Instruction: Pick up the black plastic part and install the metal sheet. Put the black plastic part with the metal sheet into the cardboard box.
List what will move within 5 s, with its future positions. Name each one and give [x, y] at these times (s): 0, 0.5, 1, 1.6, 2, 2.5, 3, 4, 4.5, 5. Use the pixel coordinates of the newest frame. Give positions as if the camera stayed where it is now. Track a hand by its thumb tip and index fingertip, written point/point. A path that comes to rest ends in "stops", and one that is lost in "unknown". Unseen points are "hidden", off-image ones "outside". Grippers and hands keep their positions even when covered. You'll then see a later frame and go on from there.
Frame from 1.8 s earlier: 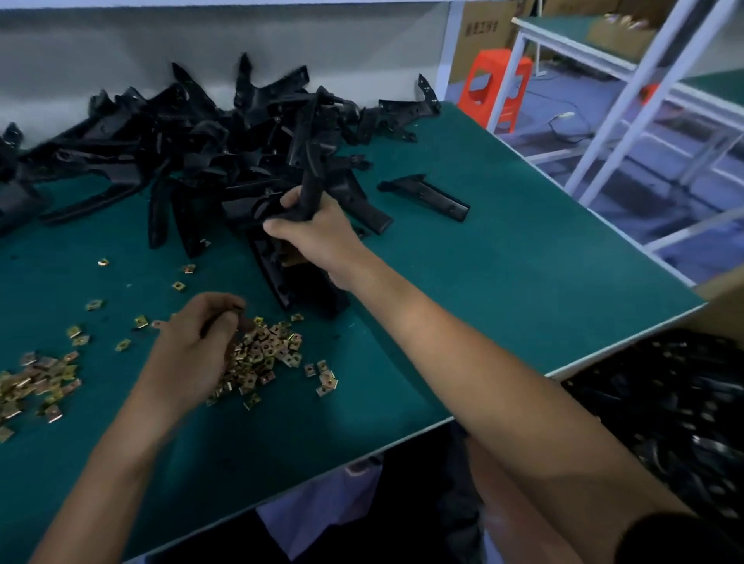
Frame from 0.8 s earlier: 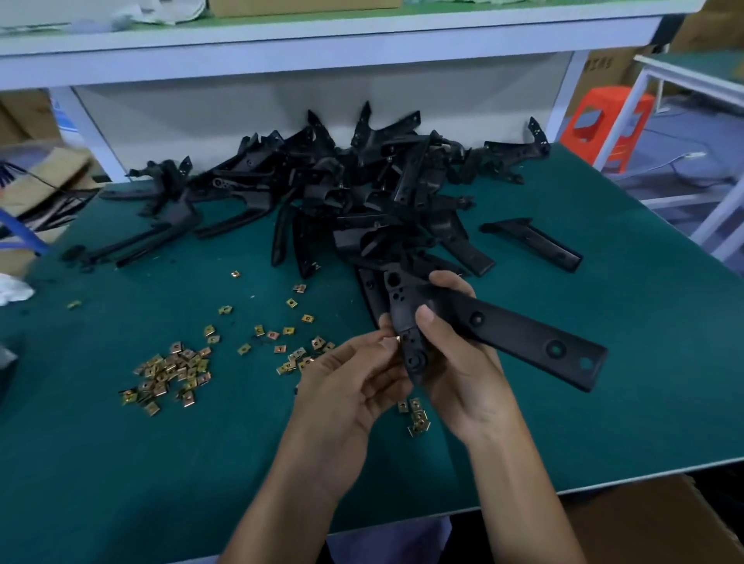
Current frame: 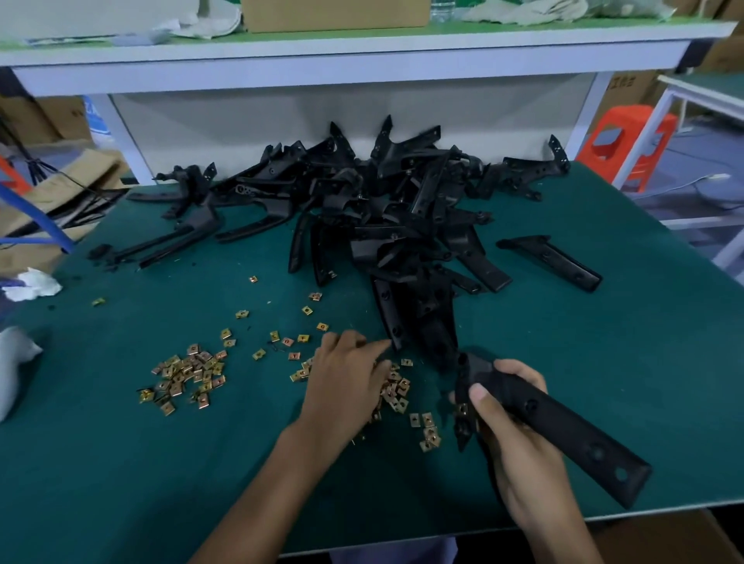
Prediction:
black plastic bracket: [541, 413] [552, 417] [553, 418] [543, 424] [537, 428] [532, 439] [547, 434] [554, 409] [576, 411] outside
small brass metal clip: [462, 409] [466, 424] [458, 426] [441, 432] [433, 433] [442, 438] [460, 439] [462, 418] [483, 413] outside
small brass metal clip: hidden hidden [401, 371] [417, 377] [412, 376] [438, 393] [452, 398] [451, 371] [473, 368] outside
small brass metal clip: hidden hidden hidden hidden hidden hidden hidden [409, 364] [403, 388] [490, 439]
left hand: [386, 355]/[387, 335] [396, 359]/[408, 356] [392, 374]/[421, 363] [412, 372]/[433, 368] [412, 376]/[434, 370] [409, 382]/[424, 374] [394, 355]/[396, 358] [395, 369]/[415, 364] [388, 385]/[405, 384] [485, 449]/[500, 440]
right hand: [475, 392]/[489, 370] [478, 387]/[480, 376] [479, 382]/[475, 363] [458, 381]/[468, 365] [454, 389]/[463, 368] [463, 403]/[471, 380] [477, 406]/[480, 394] [478, 381]/[480, 367] [498, 382]/[495, 349] outside

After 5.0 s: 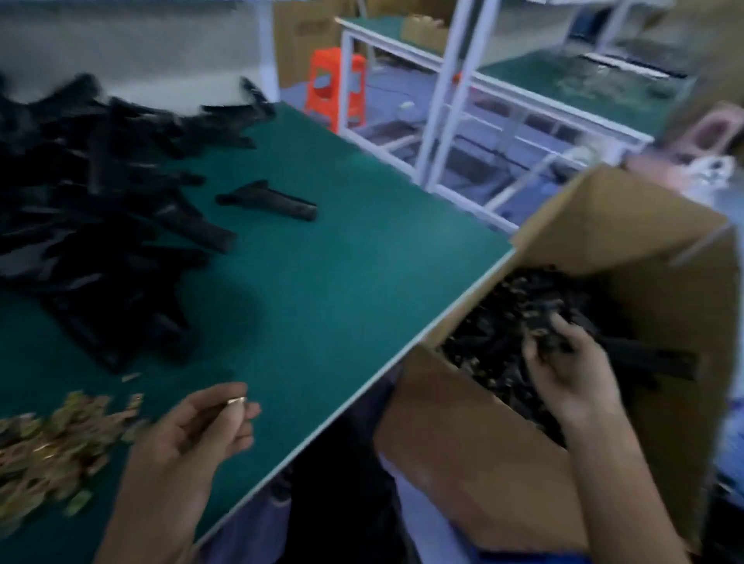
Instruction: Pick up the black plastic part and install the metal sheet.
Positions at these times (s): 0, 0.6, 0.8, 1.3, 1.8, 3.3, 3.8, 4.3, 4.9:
black plastic bracket: hidden hidden hidden [108, 200] [193, 306] [144, 390] [226, 371] [262, 348] [198, 341]
small brass metal clip: [236, 401] [174, 421] [56, 469] outside [55, 465] [15, 465] [165, 423] [198, 386] [152, 397]
left hand: [236, 412]/[243, 396] [168, 431]/[179, 414] [55, 481]/[66, 454] outside [48, 485]/[57, 457] [38, 461]/[36, 504] [120, 434]/[156, 457] [75, 391]/[84, 385] [88, 391]/[108, 359]
right hand: [550, 325]/[547, 315] [401, 314]/[399, 284] [196, 301]/[188, 291] [119, 195]/[139, 206] [191, 212]/[198, 242] [66, 436]/[90, 350] [169, 388]/[172, 351] [206, 357]/[208, 336] [140, 355]/[139, 332]

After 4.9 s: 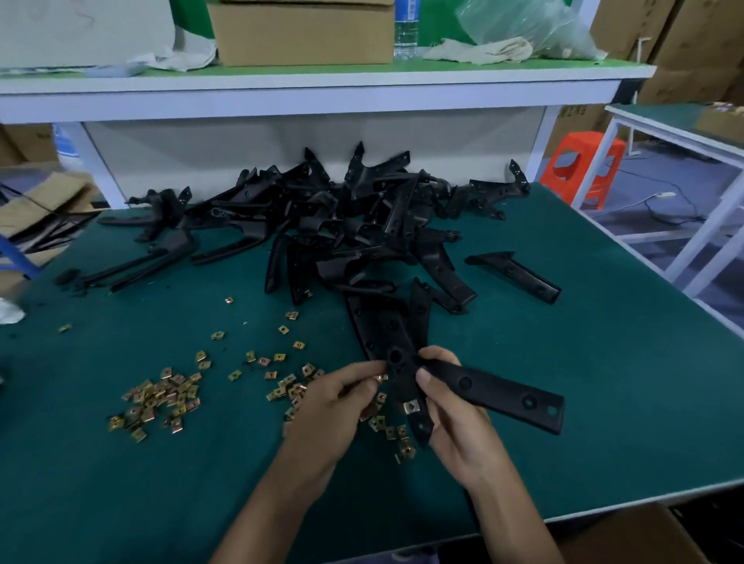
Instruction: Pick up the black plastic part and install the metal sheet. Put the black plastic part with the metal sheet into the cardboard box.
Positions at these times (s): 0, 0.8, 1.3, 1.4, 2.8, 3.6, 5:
black plastic bracket: [474, 386] [481, 405] outside hidden hidden hidden hidden
black plastic bracket: hidden hidden hidden hidden [453, 310] [403, 323] [455, 398]
small brass metal clip: [410, 407] [410, 430] hidden hidden hidden hidden hidden
small brass metal clip: [381, 377] [400, 391] hidden hidden hidden hidden hidden
left hand: [373, 379]/[395, 363] [396, 394]/[397, 368] [455, 442]/[481, 437] [441, 433]/[460, 428] [393, 422]/[393, 423] [359, 409]/[366, 391] [385, 419]/[391, 407]
right hand: [416, 371]/[417, 352] [410, 394]/[413, 373] outside outside/[730, 543] [491, 287]/[491, 292] [396, 312]/[400, 306] [438, 397]/[441, 378]

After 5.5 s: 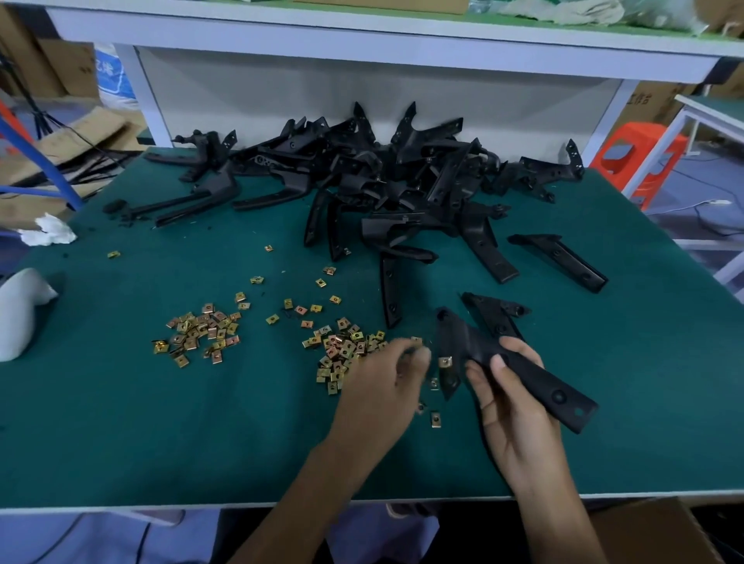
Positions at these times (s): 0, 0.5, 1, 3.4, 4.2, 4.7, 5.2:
black plastic bracket: [494, 316] [494, 316] [494, 316] [494, 316] [494, 316] [494, 316] [463, 307]
small brass metal clip: [445, 362] [460, 358] [449, 369] hidden hidden hidden hidden
left hand: [426, 348]/[423, 345] [421, 333]/[420, 326] [422, 329]/[432, 323] [567, 468]/[592, 473] unknown
right hand: [492, 361]/[497, 346] [505, 359]/[509, 344] [493, 361]/[498, 344] outside [353, 348]/[352, 345] [543, 346]/[480, 304] [474, 304]/[485, 302]

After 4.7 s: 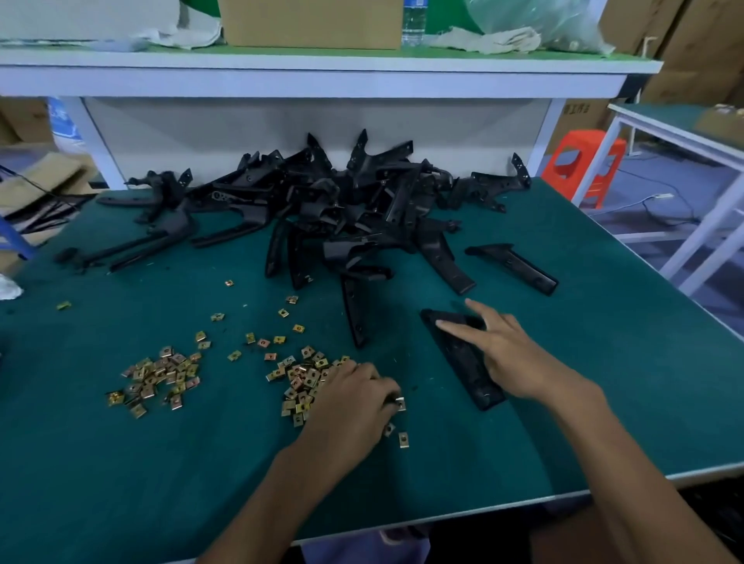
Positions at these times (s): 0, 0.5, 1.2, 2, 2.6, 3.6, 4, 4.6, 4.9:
black plastic bracket: [463, 355] [423, 323] [446, 349] [443, 348] [465, 348] [451, 350] [449, 350] [446, 350] [433, 354]
small brass metal clip: hidden hidden hidden [387, 353] [408, 345] [394, 361] [394, 362] [391, 364] [377, 372]
left hand: [401, 394]/[402, 382] [373, 370]/[368, 374] [373, 351]/[377, 345] [386, 354]/[387, 340] [399, 413]/[396, 413] [360, 329]/[368, 320] [365, 333]/[367, 311] [372, 338]/[375, 330] [369, 347]/[374, 341]
right hand: [502, 353]/[439, 318] [433, 319]/[442, 316] [402, 340]/[385, 329] [400, 340]/[379, 334] [423, 332]/[407, 320] [401, 338]/[379, 328] [403, 342]/[380, 329] [399, 341]/[378, 331] [384, 347]/[369, 338]

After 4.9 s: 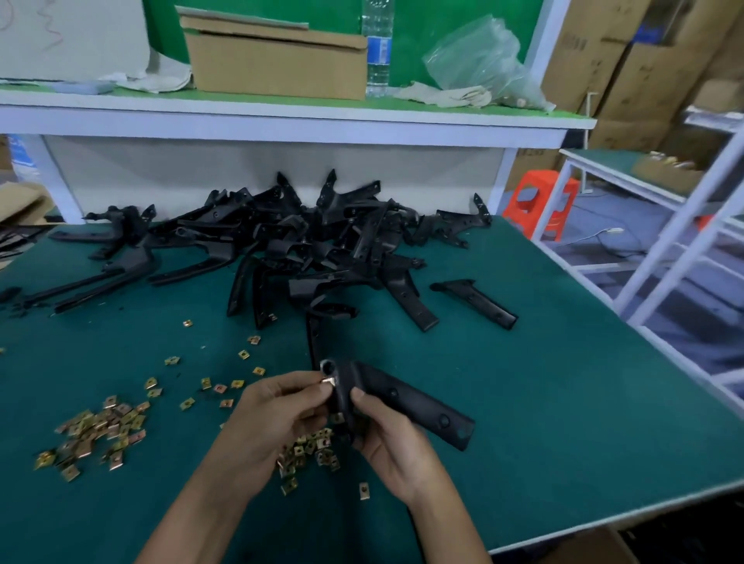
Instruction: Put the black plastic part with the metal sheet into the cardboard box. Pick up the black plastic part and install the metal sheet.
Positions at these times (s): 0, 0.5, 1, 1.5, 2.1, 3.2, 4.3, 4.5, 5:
black plastic bracket: [395, 395] [442, 439] outside hidden hidden hidden hidden hidden hidden
black plastic bracket: [320, 285] [320, 285] [320, 285] [320, 285] [325, 281] [505, 487] [441, 425] [435, 427] [432, 425]
small brass metal clip: [337, 417] [510, 510] outside hidden hidden hidden hidden hidden hidden
small brass metal clip: [329, 380] [514, 473] outside hidden hidden hidden hidden hidden hidden
left hand: [329, 391]/[334, 385] [398, 393]/[399, 400] outside/[677, 557] [363, 462]/[370, 445] [259, 448]/[269, 435] [409, 520]/[398, 523] [361, 444]/[369, 437] [361, 457]/[376, 446] [351, 451]/[358, 443]
right hand: [344, 391]/[330, 381] [410, 407]/[416, 381] outside/[726, 550] [507, 416]/[500, 396] [348, 286]/[342, 267] [467, 453]/[441, 448] [389, 429]/[385, 415] [381, 432]/[382, 422] [380, 436]/[381, 420]

